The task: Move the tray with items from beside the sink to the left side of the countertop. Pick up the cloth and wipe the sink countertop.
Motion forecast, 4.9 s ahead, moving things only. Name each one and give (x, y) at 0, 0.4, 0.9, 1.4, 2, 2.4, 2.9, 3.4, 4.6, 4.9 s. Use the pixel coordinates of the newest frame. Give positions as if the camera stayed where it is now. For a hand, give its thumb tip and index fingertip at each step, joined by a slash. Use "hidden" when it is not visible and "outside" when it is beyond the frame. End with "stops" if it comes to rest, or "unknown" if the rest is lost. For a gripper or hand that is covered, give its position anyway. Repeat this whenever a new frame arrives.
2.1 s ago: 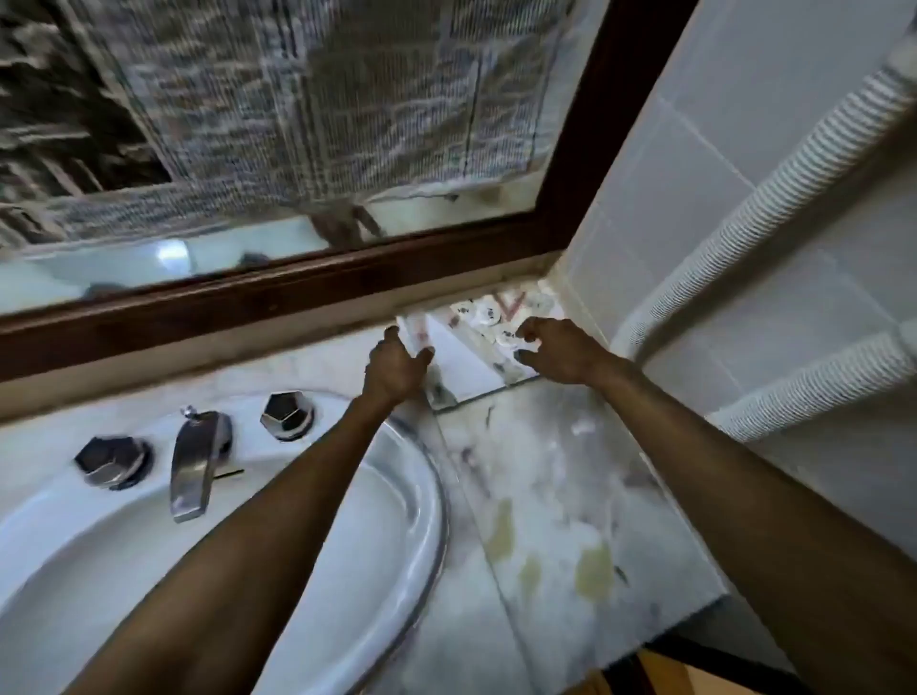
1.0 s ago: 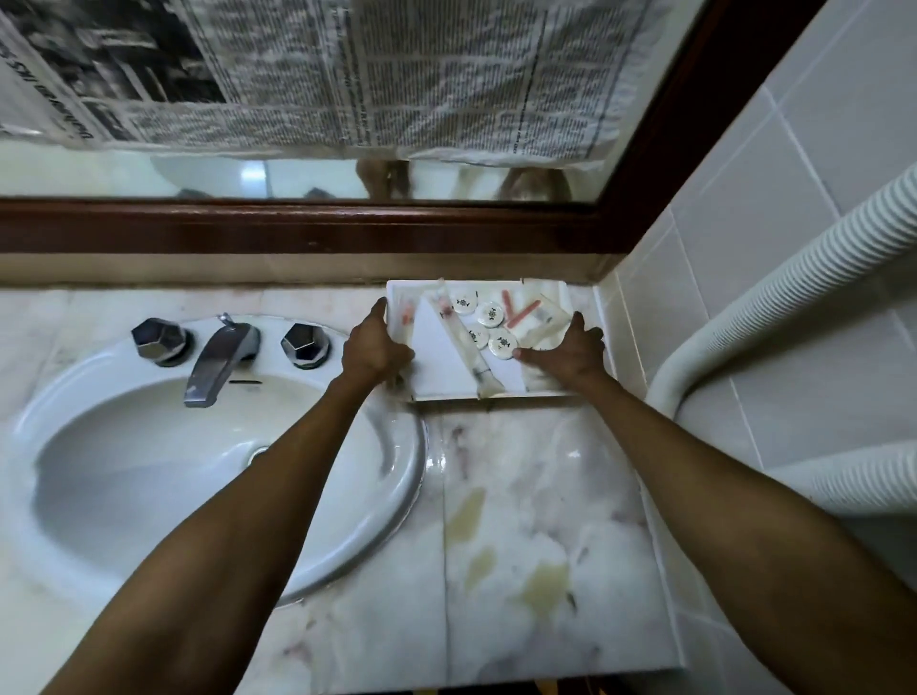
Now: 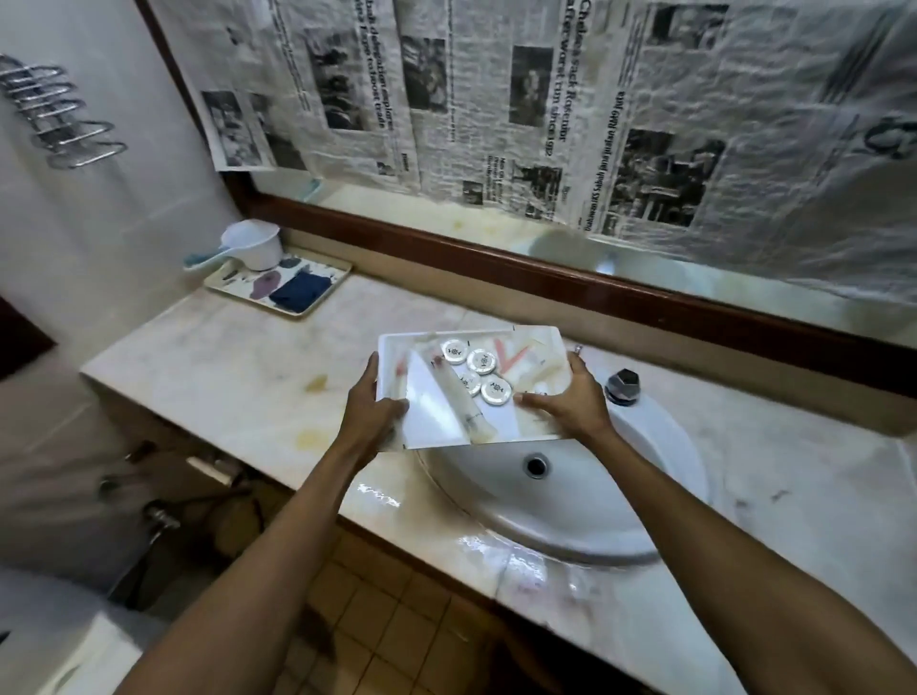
white tray with toiletries: (474, 387) (330, 383) (222, 368) (187, 366) (178, 361) (182, 349) (183, 341) (170, 339) stops
dark blue cloth: (299, 291) (299, 291) (299, 291) (299, 291) (299, 291) (299, 291) (299, 291) (299, 291) (341, 259) (375, 305)
left hand: (403, 407)/(397, 357) (258, 411)/(223, 367) (161, 397)/(119, 372) (123, 387)/(85, 366) (118, 379)/(94, 363) (119, 364)/(96, 367) (107, 357)/(101, 364) (191, 315)/(193, 307) (336, 248)/(346, 240) (359, 281)/(358, 274)
right hand: (513, 400)/(552, 364) (361, 382)/(409, 338) (235, 348)/(265, 314) (191, 346)/(232, 321) (172, 356)/(214, 317) (201, 342)/(228, 306) (201, 328)/(224, 302) (285, 300)/(300, 297) (389, 306)/(406, 299) (421, 322)/(442, 317)

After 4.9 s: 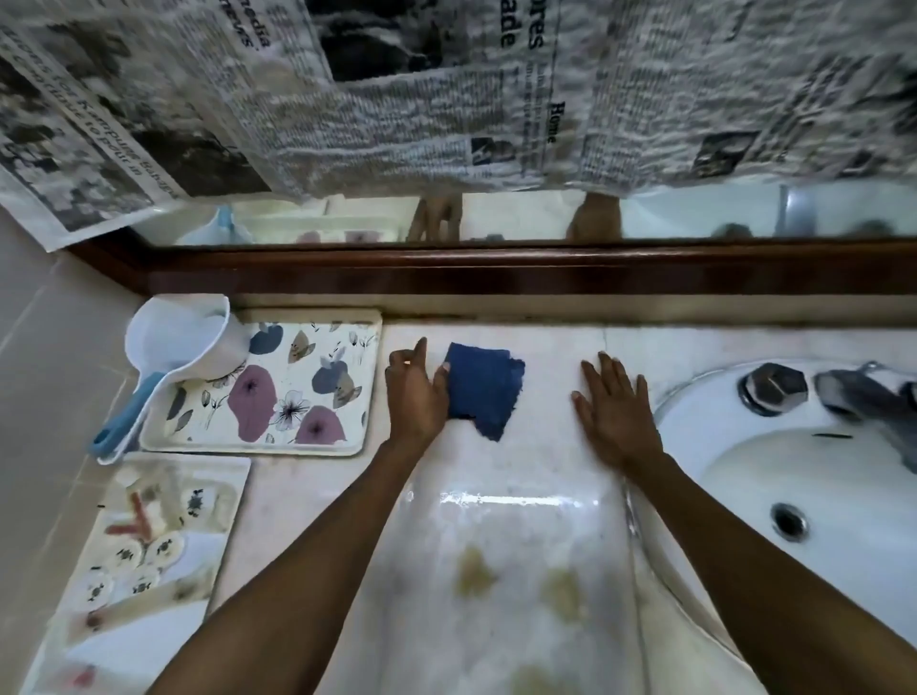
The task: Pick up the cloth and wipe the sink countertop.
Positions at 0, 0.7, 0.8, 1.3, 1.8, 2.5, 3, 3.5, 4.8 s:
dark blue cloth: (481, 387) (439, 371) (483, 372) (504, 368) (527, 362) (495, 437) (408, 516) (507, 554) (419, 588)
left hand: (442, 359)/(424, 340) (473, 369)/(453, 335) (518, 367)/(496, 335) (540, 361)/(517, 332) (564, 361)/(554, 328) (524, 439)/(538, 413) (435, 539)/(449, 495) (538, 597)/(559, 555) (458, 604)/(451, 549)
right hand: (580, 393)/(588, 363) (599, 396)/(603, 372) (627, 399)/(633, 374) (647, 400)/(647, 382) (657, 398)/(656, 383) (628, 456)/(636, 441) (639, 520)/(645, 477) (661, 515)/(654, 475) (547, 527)/(547, 492)

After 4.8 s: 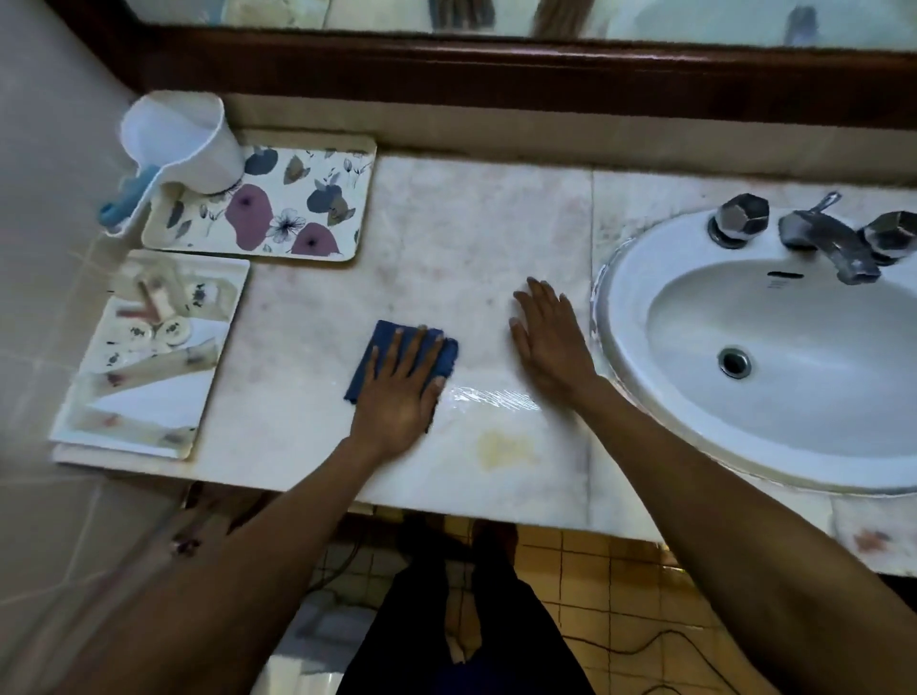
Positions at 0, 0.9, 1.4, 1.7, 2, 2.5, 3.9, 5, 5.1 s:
dark blue cloth: (401, 367) (254, 370) (257, 416) (364, 402) (410, 428) (462, 451) (554, 414) outside outside
left hand: (434, 377)/(432, 336) (287, 374)/(281, 338) (292, 425)/(287, 384) (392, 403)/(378, 361) (435, 434)/(437, 392) (494, 456)/(488, 412) (594, 417)/(580, 374) outside outside
right hand: (517, 322)/(521, 301) (367, 353)/(380, 321) (366, 355)/(377, 323) (459, 363)/(460, 341) (625, 369)/(641, 342) (695, 389)/(697, 423) (800, 440)/(809, 482) outside outside

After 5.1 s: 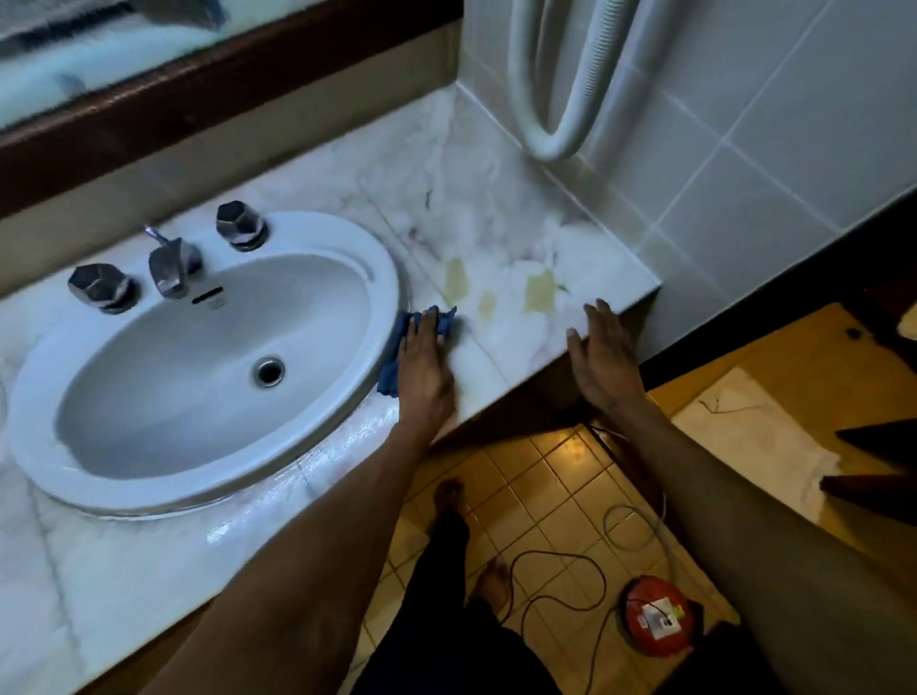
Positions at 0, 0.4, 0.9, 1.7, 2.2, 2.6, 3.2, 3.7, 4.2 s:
dark blue cloth: (415, 348) (453, 275) (468, 253) (485, 271) (527, 282) (606, 280) (477, 279) (451, 259) (313, 179)
left hand: (437, 361)/(436, 313) (479, 270)/(473, 248) (498, 253)/(486, 223) (512, 288)/(512, 255) (549, 302)/(554, 270) (633, 308)/(643, 275) (500, 299)/(505, 266) (476, 263)/(465, 232) (341, 169)/(313, 154)
right hand: (573, 330)/(588, 307) (589, 277)/(603, 262) (589, 279)/(600, 260) (637, 308)/(637, 289) (647, 336)/(646, 291) (676, 334)/(684, 289) (591, 288)/(591, 273) (511, 245)/(517, 219) (452, 187)/(461, 167)

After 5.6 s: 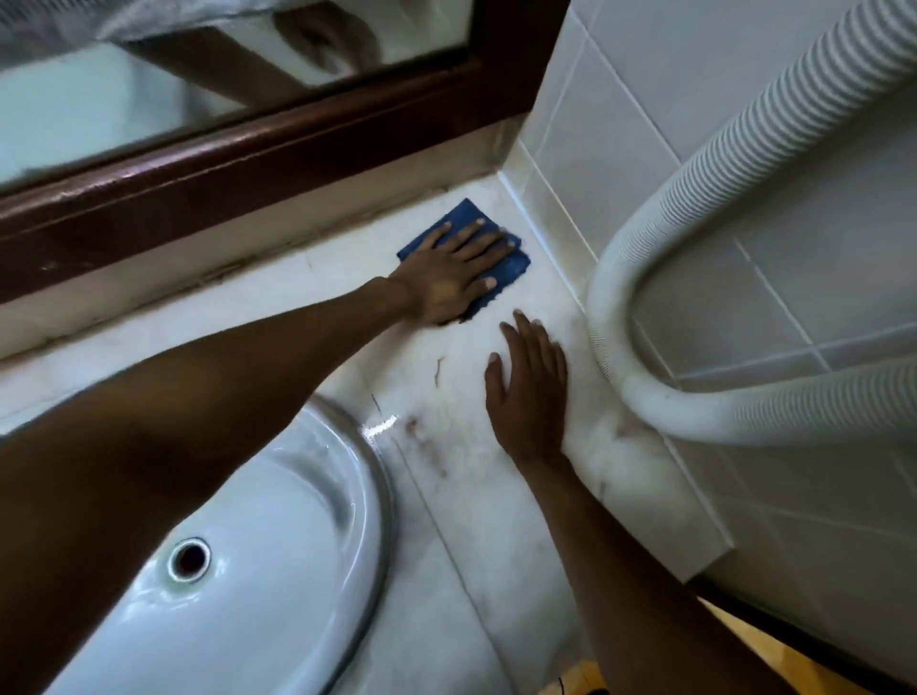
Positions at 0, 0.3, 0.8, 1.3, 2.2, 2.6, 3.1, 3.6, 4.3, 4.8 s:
dark blue cloth: (464, 254) (489, 260) (441, 308) (433, 404) outside outside outside outside outside outside
left hand: (492, 278)/(507, 241) (521, 280)/(525, 240) (474, 326)/(470, 283) (471, 424)/(460, 373) outside outside outside outside outside outside
right hand: (499, 358)/(510, 326) (515, 383)/(528, 352) (522, 384)/(533, 365) (523, 423)/(535, 386) outside/(258, 681) outside outside outside outside outside

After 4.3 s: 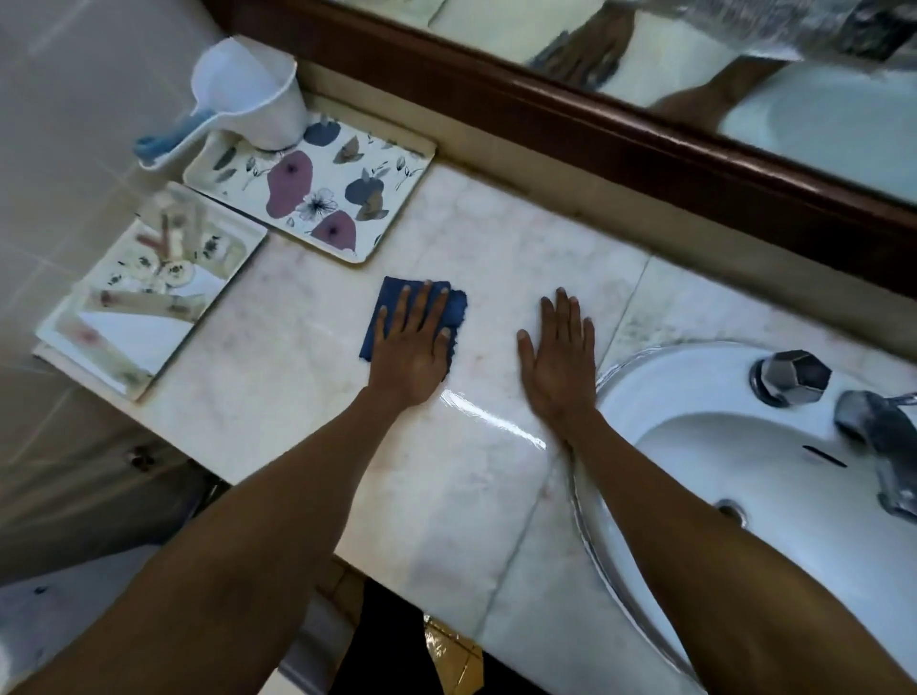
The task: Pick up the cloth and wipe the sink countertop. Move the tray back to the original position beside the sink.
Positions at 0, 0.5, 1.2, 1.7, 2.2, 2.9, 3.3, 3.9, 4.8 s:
white tray with toiletries: (153, 287) (153, 287) (153, 287) (147, 294) (162, 324) (387, 416) (705, 619) outside outside
dark blue cloth: (414, 321) (447, 280) (440, 274) (440, 274) (440, 274) (440, 274) (440, 274) (440, 274) hidden
left hand: (439, 329)/(436, 294) (473, 286)/(479, 252) (74, 343)/(22, 344) (96, 360)/(52, 345) (92, 381)/(42, 345) (275, 441)/(255, 355) (552, 581)/(569, 474) outside outside
right hand: (528, 333)/(550, 303) (527, 324)/(547, 302) (250, 226)/(267, 225) (210, 239)/(243, 222) (205, 305)/(256, 251) (454, 466)/(534, 379) outside outside outside

